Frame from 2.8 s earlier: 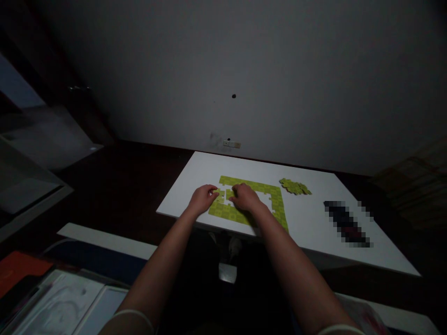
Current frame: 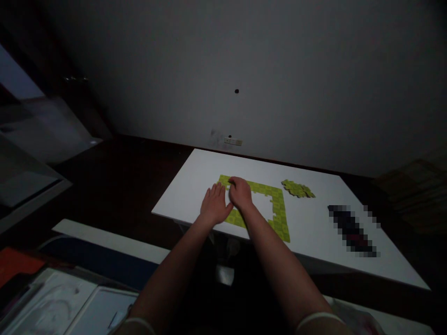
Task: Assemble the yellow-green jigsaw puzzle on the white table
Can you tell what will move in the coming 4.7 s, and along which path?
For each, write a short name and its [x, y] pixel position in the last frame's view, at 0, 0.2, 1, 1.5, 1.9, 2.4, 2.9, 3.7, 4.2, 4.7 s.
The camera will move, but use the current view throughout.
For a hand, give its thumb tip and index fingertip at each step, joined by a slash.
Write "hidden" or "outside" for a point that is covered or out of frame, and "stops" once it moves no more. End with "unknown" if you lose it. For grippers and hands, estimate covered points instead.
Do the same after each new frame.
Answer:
left hand: [231, 202]/[223, 187] [231, 202]/[224, 186] [232, 203]/[224, 187] [233, 202]/[225, 187] [236, 196]/[230, 182] [234, 194]/[226, 181] [258, 195]/[250, 182] [241, 192]/[233, 179] [242, 191]/[233, 178] [299, 236]/[291, 214]
right hand: [234, 185]/[228, 180] [229, 183]/[226, 177] [228, 182]/[227, 176] [232, 184]/[226, 177] [233, 184]/[227, 178] [251, 189]/[252, 180] [257, 188]/[257, 180] [264, 183]/[261, 183] [269, 201]/[273, 189] [293, 196]/[285, 185]

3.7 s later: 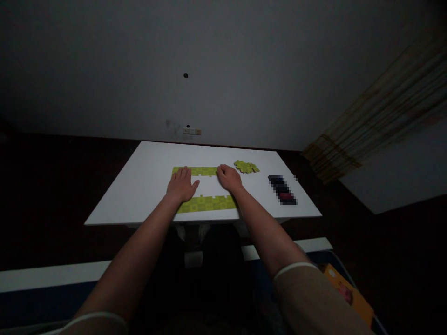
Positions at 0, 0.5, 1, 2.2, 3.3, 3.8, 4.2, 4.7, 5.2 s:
small stack of jigsaw pieces: hidden hidden hidden [240, 168] [240, 167] [241, 166] [243, 166] [252, 161] [253, 163]
left hand: [198, 180]/[189, 169] [198, 180]/[189, 168] [248, 206]/[242, 190] [241, 203]/[235, 192] [244, 199]/[237, 184] [242, 200]/[234, 185] [239, 197]/[234, 189] [236, 197]/[232, 194] [235, 196]/[232, 194]
right hand: [218, 168]/[217, 168] [223, 183]/[227, 172] [241, 175]/[236, 167] [240, 169]/[241, 165] [240, 168]/[241, 165] [240, 168]/[241, 166] [243, 165]/[243, 164] [251, 162]/[250, 163] [250, 161]/[250, 167]

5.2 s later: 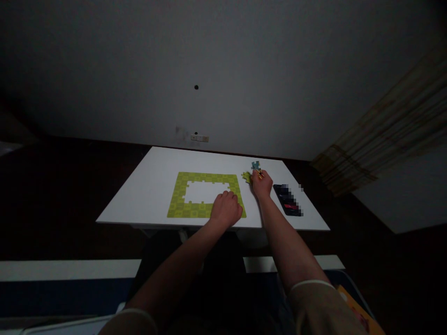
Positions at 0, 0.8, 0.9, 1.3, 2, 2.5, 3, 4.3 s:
small stack of jigsaw pieces: [258, 171] [253, 179] [252, 179] [254, 180] [249, 179] [184, 193] [180, 195] [175, 195]
left hand: [238, 203]/[236, 201] [214, 210]/[218, 210] [197, 204]/[201, 198] [191, 203]/[189, 193] [192, 197]/[190, 187] [189, 193]/[186, 182] [190, 196]/[191, 193] [184, 195]/[183, 192]
right hand: [255, 169]/[255, 175] [251, 177]/[252, 184] [250, 177]/[252, 185] [252, 176]/[252, 184] [247, 178]/[246, 180] [187, 198]/[180, 186] [197, 189]/[194, 187] [202, 186]/[200, 184]

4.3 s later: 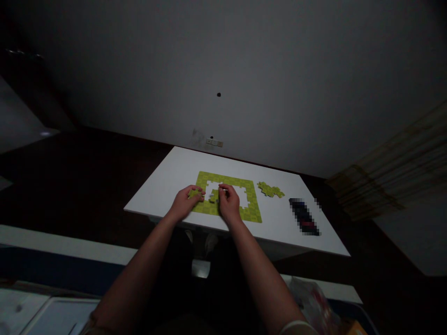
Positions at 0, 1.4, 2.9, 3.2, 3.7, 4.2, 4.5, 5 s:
yellow-green jigsaw piece: [214, 195] [209, 198] [209, 194] [208, 194] [209, 194] [214, 196] [208, 211] [208, 211]
right hand: [221, 189]/[218, 187] [210, 205]/[208, 194] [217, 199]/[210, 193] [217, 199]/[210, 193] [218, 200]/[209, 190] [221, 196]/[217, 189] [214, 204]/[209, 203] [214, 199]/[213, 196]

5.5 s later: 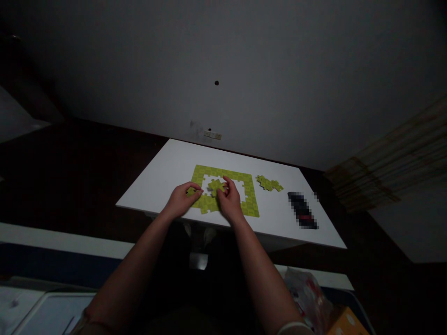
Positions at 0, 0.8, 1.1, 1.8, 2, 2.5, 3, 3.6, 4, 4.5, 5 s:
green jigsaw piece with yellow picture side: [216, 186] [211, 192] [211, 192] [208, 191] [207, 192] [205, 195] [205, 195] [207, 196] [207, 195] [218, 192] [218, 191]
right hand: [218, 188]/[221, 177] [217, 190]/[216, 187] [218, 190]/[217, 186] [216, 194]/[212, 195] [215, 195]/[211, 195] [211, 194]/[210, 198] [213, 194]/[210, 196] [217, 191]/[212, 189] [208, 198]/[208, 189] [218, 189]/[221, 185] [218, 190]/[219, 186]

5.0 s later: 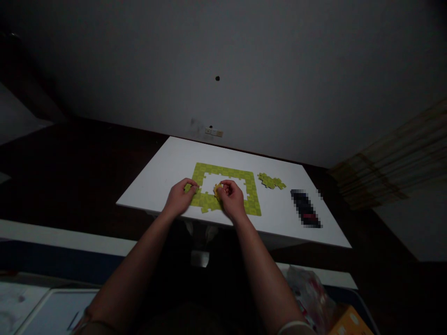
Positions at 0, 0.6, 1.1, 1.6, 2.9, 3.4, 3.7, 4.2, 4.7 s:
green jigsaw piece with yellow picture side: [219, 190] [218, 190] [219, 189] [218, 189] [220, 185] [219, 190] [215, 192] [214, 193] [230, 188]
right hand: [218, 188]/[220, 184] [217, 189]/[217, 187] [217, 189]/[217, 186] [218, 191]/[215, 184] [226, 184]/[225, 180] [228, 186]/[230, 193] [220, 192]/[221, 191] [212, 194]/[215, 189] [236, 182]/[234, 183]

